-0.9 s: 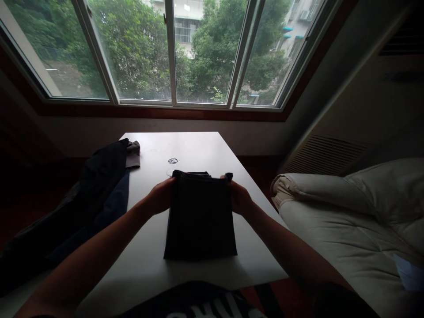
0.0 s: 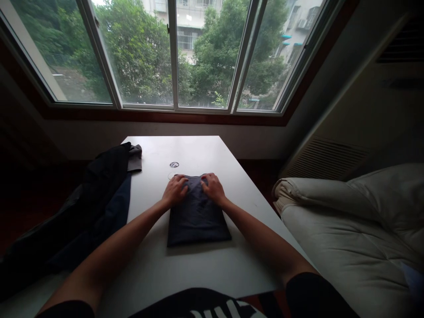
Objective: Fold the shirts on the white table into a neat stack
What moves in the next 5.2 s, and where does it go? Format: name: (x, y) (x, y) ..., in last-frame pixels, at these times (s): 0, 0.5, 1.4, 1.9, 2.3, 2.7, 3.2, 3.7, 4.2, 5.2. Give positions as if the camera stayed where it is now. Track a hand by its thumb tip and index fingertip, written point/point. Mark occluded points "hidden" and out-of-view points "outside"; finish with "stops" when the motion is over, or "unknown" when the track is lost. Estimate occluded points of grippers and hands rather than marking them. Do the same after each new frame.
slate-gray pants: (197, 212) (199, 201) (206, 186) (209, 187) (210, 187) (219, 171) (222, 161) (221, 162) (220, 157) (219, 158)
left hand: (187, 188)/(189, 180) (183, 180)/(182, 174) (210, 219)/(213, 201) (192, 192)/(195, 189) (187, 190)/(189, 188) (189, 191)/(190, 188) (189, 193)/(190, 188) (189, 193)/(190, 189) (189, 193)/(190, 189) (191, 189)/(190, 182)
right hand: (202, 182)/(201, 178) (200, 182)/(205, 175) (211, 181)/(214, 175) (206, 191)/(207, 184) (195, 207)/(199, 192) (205, 183)/(210, 173) (210, 173)/(212, 165) (207, 174)/(216, 167) (208, 169)/(216, 163) (203, 179)/(207, 172)

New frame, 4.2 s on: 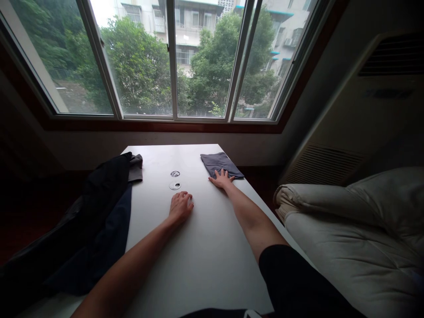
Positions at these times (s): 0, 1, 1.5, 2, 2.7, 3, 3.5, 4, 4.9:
black pants: (90, 201) (90, 201) (90, 201) (90, 201) (90, 201) (90, 201) (90, 201) (90, 201) (82, 210)
left hand: (191, 203)/(192, 198) (193, 198)/(191, 191) (193, 200)/(192, 192) (193, 204)/(194, 199) (193, 205)/(194, 199) (194, 204)/(195, 199) (193, 204)/(195, 198) (193, 204)/(194, 198) (122, 182)/(110, 177)
right hand: (209, 177)/(216, 170) (205, 187)/(208, 181) (208, 185)/(209, 181) (208, 186)/(209, 182) (214, 180)/(218, 175) (215, 176)/(215, 172) (215, 174)/(216, 169) (216, 175)/(216, 170) (188, 196)/(186, 194)

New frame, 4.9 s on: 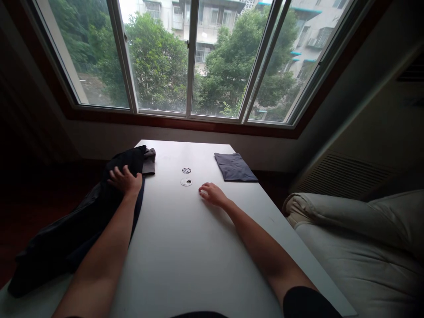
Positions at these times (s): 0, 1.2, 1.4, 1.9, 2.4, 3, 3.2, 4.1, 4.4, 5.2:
black pants: (104, 196) (186, 225) (187, 219) (184, 222) (189, 217) (193, 215) (194, 213) (184, 210) (182, 213) (183, 216)
left hand: (139, 173)/(128, 168) (212, 227)/(223, 225) (176, 199)/(188, 188) (169, 197)/(177, 192) (179, 192)/(179, 184) (181, 203)/(186, 192) (182, 206)/(185, 201) (171, 178)/(170, 180) (175, 183)/(174, 183) (184, 194)/(187, 188)
right hand: (201, 194)/(199, 192) (212, 180)/(207, 185) (208, 180)/(204, 185) (179, 212)/(178, 197) (202, 184)/(194, 179) (212, 179)/(209, 175) (218, 173)/(217, 172) (215, 179)/(214, 179) (213, 179)/(211, 177) (196, 189)/(197, 177)

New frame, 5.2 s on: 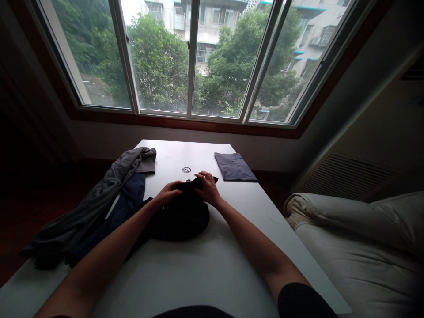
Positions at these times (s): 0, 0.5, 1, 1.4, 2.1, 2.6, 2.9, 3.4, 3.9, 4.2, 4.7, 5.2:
right hand: (195, 188)/(196, 176) (198, 187)/(199, 186) (193, 190)/(195, 188) (194, 190)/(194, 188) (196, 189)/(193, 188) (197, 189)/(195, 189) stops

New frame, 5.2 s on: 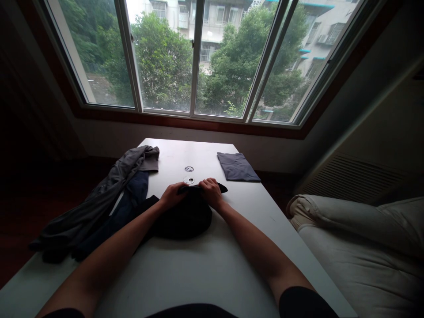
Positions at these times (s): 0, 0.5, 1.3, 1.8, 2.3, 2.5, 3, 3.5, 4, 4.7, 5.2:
left hand: (188, 192)/(190, 188) (188, 192)/(191, 189) (188, 192)/(190, 189) (180, 189)/(183, 189) (180, 190)/(185, 187) (181, 188)/(184, 186) (177, 177)/(171, 186) (175, 180)/(175, 181) (179, 181)/(179, 179) (181, 182)/(181, 181) (186, 185)/(186, 183)
right hand: (199, 189)/(199, 189) (199, 189)/(197, 189) (198, 192)/(198, 191) (198, 191)/(197, 189) (199, 190)/(200, 188) (201, 189)/(201, 186) (207, 180)/(205, 183) (205, 187)/(204, 183) (207, 180)/(207, 181) (202, 186)/(197, 182) (196, 190)/(195, 188)

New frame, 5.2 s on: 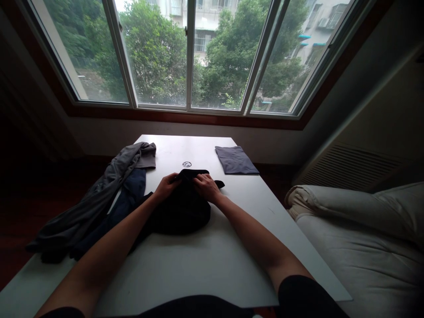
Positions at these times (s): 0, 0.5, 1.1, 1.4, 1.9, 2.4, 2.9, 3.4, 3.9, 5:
black pants: (182, 206) (183, 205) (184, 205) (185, 205) (185, 204) (184, 205) (184, 204) (181, 202) (181, 202) (186, 198)
left hand: (183, 181)/(183, 179) (181, 179)/(182, 177) (180, 178)/(180, 174) (179, 179)/(180, 171) (178, 177)/(180, 170) (176, 177)/(179, 170) (177, 173)/(177, 172) (170, 166)/(169, 169) (170, 167)/(170, 167) (173, 180)/(173, 180)
right hand: (193, 185)/(192, 183) (192, 187)/(192, 184) (194, 183)/(194, 184) (195, 181)/(198, 183) (195, 178)/(197, 180) (194, 177)/(196, 179) (191, 184)/(193, 174) (195, 182)/(194, 176) (203, 171)/(204, 174) (211, 163)/(212, 165)

